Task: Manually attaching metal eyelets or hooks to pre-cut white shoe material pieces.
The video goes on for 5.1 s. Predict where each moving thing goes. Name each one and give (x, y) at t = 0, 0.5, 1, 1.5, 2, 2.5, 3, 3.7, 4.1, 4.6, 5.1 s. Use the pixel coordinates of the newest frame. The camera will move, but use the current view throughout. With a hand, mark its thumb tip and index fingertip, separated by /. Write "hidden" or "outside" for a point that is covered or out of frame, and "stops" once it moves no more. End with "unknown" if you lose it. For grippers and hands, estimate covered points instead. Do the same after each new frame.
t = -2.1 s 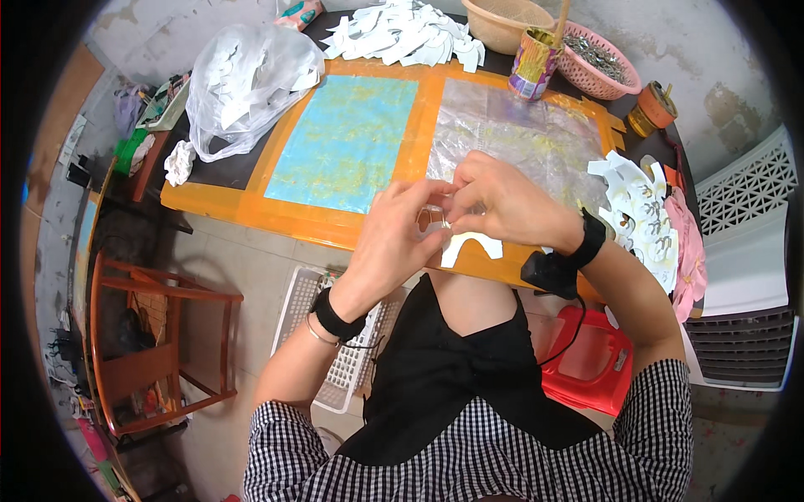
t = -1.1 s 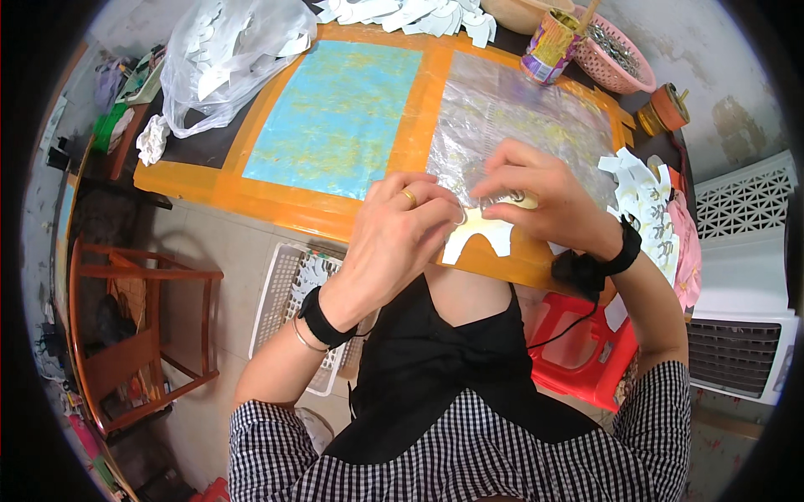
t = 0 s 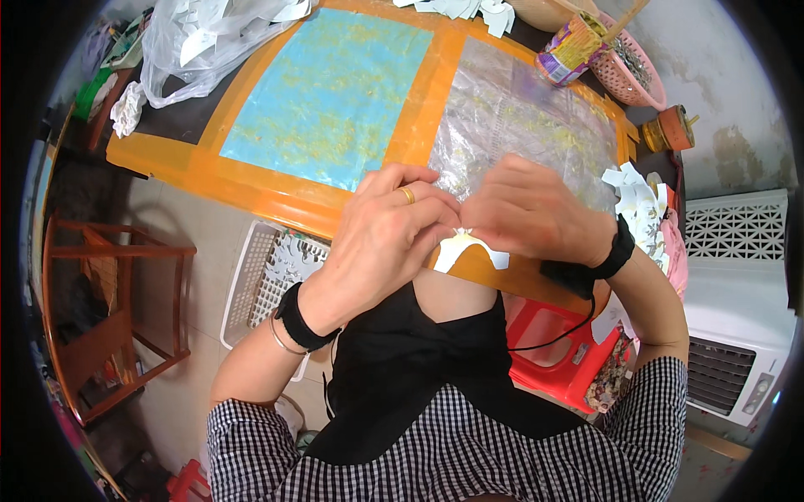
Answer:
white shoe piece with metal rings: (461, 238) (456, 241) (464, 236) (459, 246) (459, 242) (452, 243) (447, 247) (447, 247) (449, 251) (452, 244) (451, 241)
left hand: (443, 227)/(446, 221) (443, 231)/(446, 219) (440, 235)/(447, 227) (438, 236)/(448, 230) (437, 238)/(450, 232) (435, 226)/(449, 207) (443, 223)/(446, 216) (412, 256)/(434, 233) (429, 237)/(422, 228) (431, 240)/(420, 237) (431, 242)/(420, 236)
right hand: (482, 231)/(477, 225) (486, 240)/(478, 234) (497, 258)/(506, 258) (496, 255)/(486, 241) (500, 250)/(484, 231) (487, 262)/(472, 234) (482, 264)/(474, 242) (483, 259)/(471, 237) (481, 269)/(471, 239) (488, 258)/(477, 236) (483, 248)/(479, 234)

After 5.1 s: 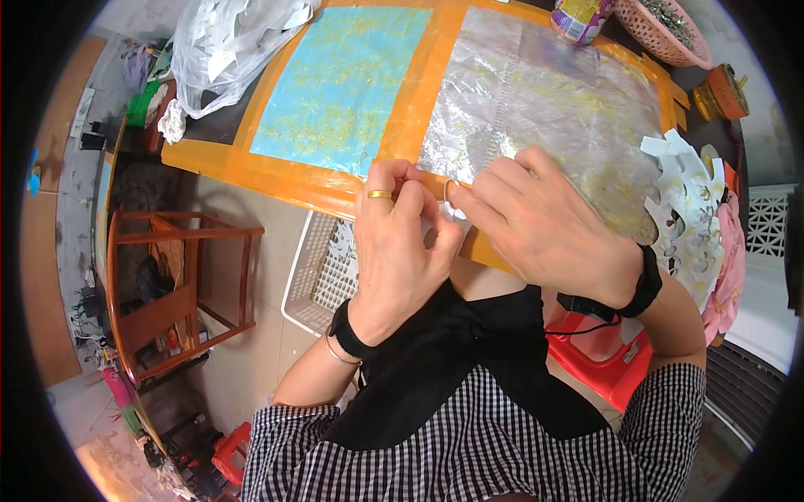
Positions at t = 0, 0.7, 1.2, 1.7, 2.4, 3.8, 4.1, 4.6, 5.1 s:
white shoe piece with metal rings: (457, 218) (456, 221) (459, 223) (474, 209) (475, 208) (452, 237) (450, 247) (463, 234) (465, 235)
left hand: (441, 219)/(426, 214) (432, 221)/(422, 206) (431, 225)/(435, 209) (445, 239)/(471, 212) (441, 224)/(450, 206) (440, 224)/(443, 220) (434, 237)/(442, 229) (447, 264)/(447, 243) (455, 269)/(459, 250)
right hand: (489, 226)/(485, 210) (491, 235)/(489, 212) (492, 227)/(477, 200) (515, 202)/(478, 174) (493, 210)/(476, 185) (480, 231)/(482, 225) (480, 251)/(490, 244) (503, 259)/(505, 246) (523, 270)/(499, 246)

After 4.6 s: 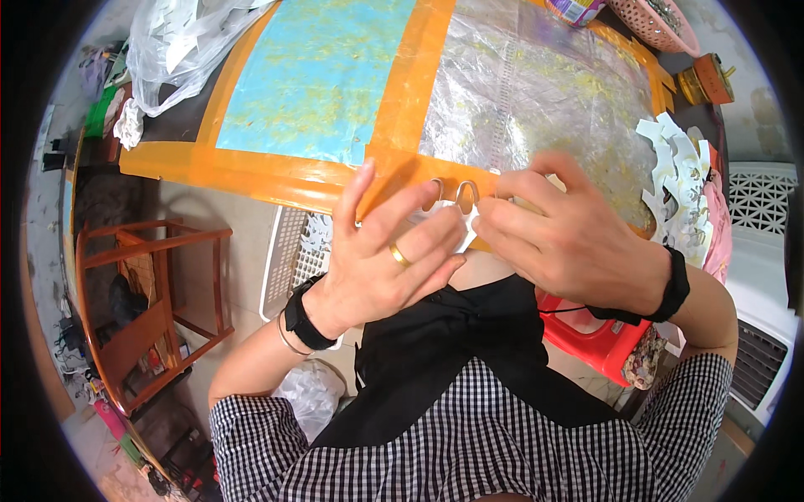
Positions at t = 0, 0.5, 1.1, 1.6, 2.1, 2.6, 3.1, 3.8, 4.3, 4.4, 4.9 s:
white shoe piece with metal rings: (467, 223) (466, 224) (464, 214) (453, 249) (461, 284) (472, 284) (470, 273) (472, 263) (474, 265) (472, 266) (459, 303)
left hand: (449, 256)/(450, 235) (458, 260)/(463, 240) (445, 256)/(459, 227) (421, 285)/(339, 191) (461, 255)/(424, 194) (468, 269)/(452, 213) (495, 292)/(464, 216) (481, 287)/(466, 229) (477, 278)/(482, 263) (476, 279)/(483, 264) (465, 352)/(469, 243)
right hand: (514, 248)/(514, 234) (531, 257)/(505, 233) (484, 212)/(482, 182) (486, 238)/(489, 193) (480, 292)/(486, 229) (491, 290)/(493, 240) (504, 265)/(503, 269) (498, 278)/(505, 276) (501, 277)/(501, 277) (505, 274)/(499, 279) (491, 302)/(490, 302)

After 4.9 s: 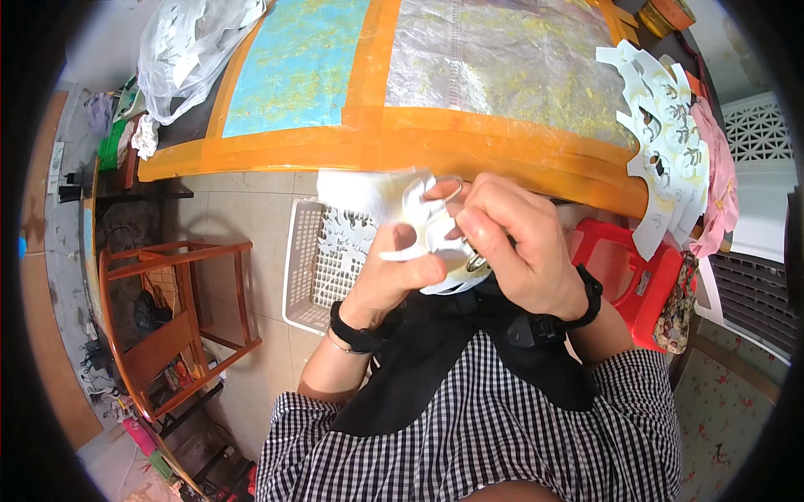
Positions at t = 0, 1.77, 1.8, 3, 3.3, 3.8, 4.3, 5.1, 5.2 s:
white shoe piece with metal rings: (435, 230) (442, 212) (441, 212) (402, 203) (396, 198) (420, 204) (435, 193) (427, 190) (422, 192)
left hand: (441, 270)/(446, 185) (425, 194)/(433, 192) (421, 193)/(429, 192) (378, 161)/(412, 166) (373, 160)/(405, 164) (402, 167)/(437, 173) (420, 157)/(449, 157) (414, 159)/(438, 163) (411, 153)/(434, 157)
right hand: (461, 219)/(465, 225) (471, 208)/(477, 216) (466, 214)/(475, 220) (631, 159)/(626, 117) (716, 134)/(700, 109) (651, 144)/(639, 102) (653, 146)/(645, 109) (656, 170)/(646, 136) (649, 168)/(644, 133)

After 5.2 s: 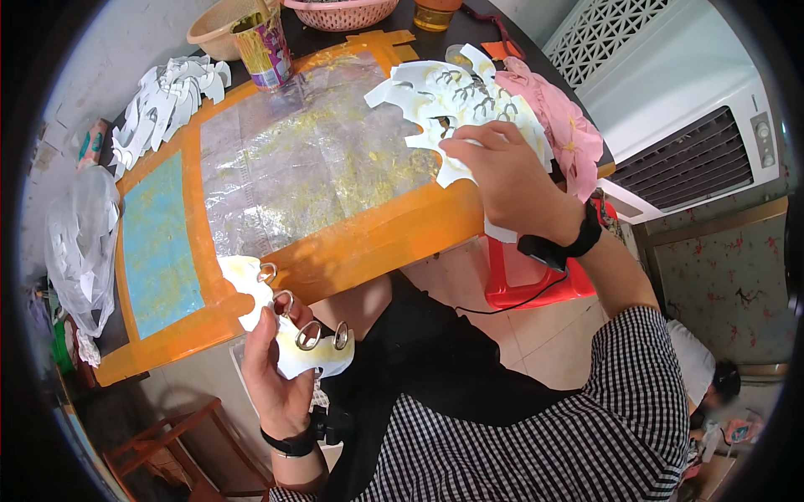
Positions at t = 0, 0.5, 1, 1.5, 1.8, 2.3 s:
white shoe piece with metal rings: (284, 326) (202, 238) (198, 245) stops
white shoe piece with metal rings: (448, 149) (453, 149) (452, 160) (358, 280) (376, 282) (347, 287)
left hand: (256, 304)/(276, 296) (169, 223)/(182, 214) (240, 305)/(222, 272) (403, 291)/(388, 268) (390, 313)/(400, 287) (382, 313)/(378, 288)
right hand: (476, 172)/(450, 148) (496, 161)/(488, 135) (483, 200)/(492, 164) (413, 307)/(411, 266) (419, 323)/(420, 299) (410, 312)/(408, 278)

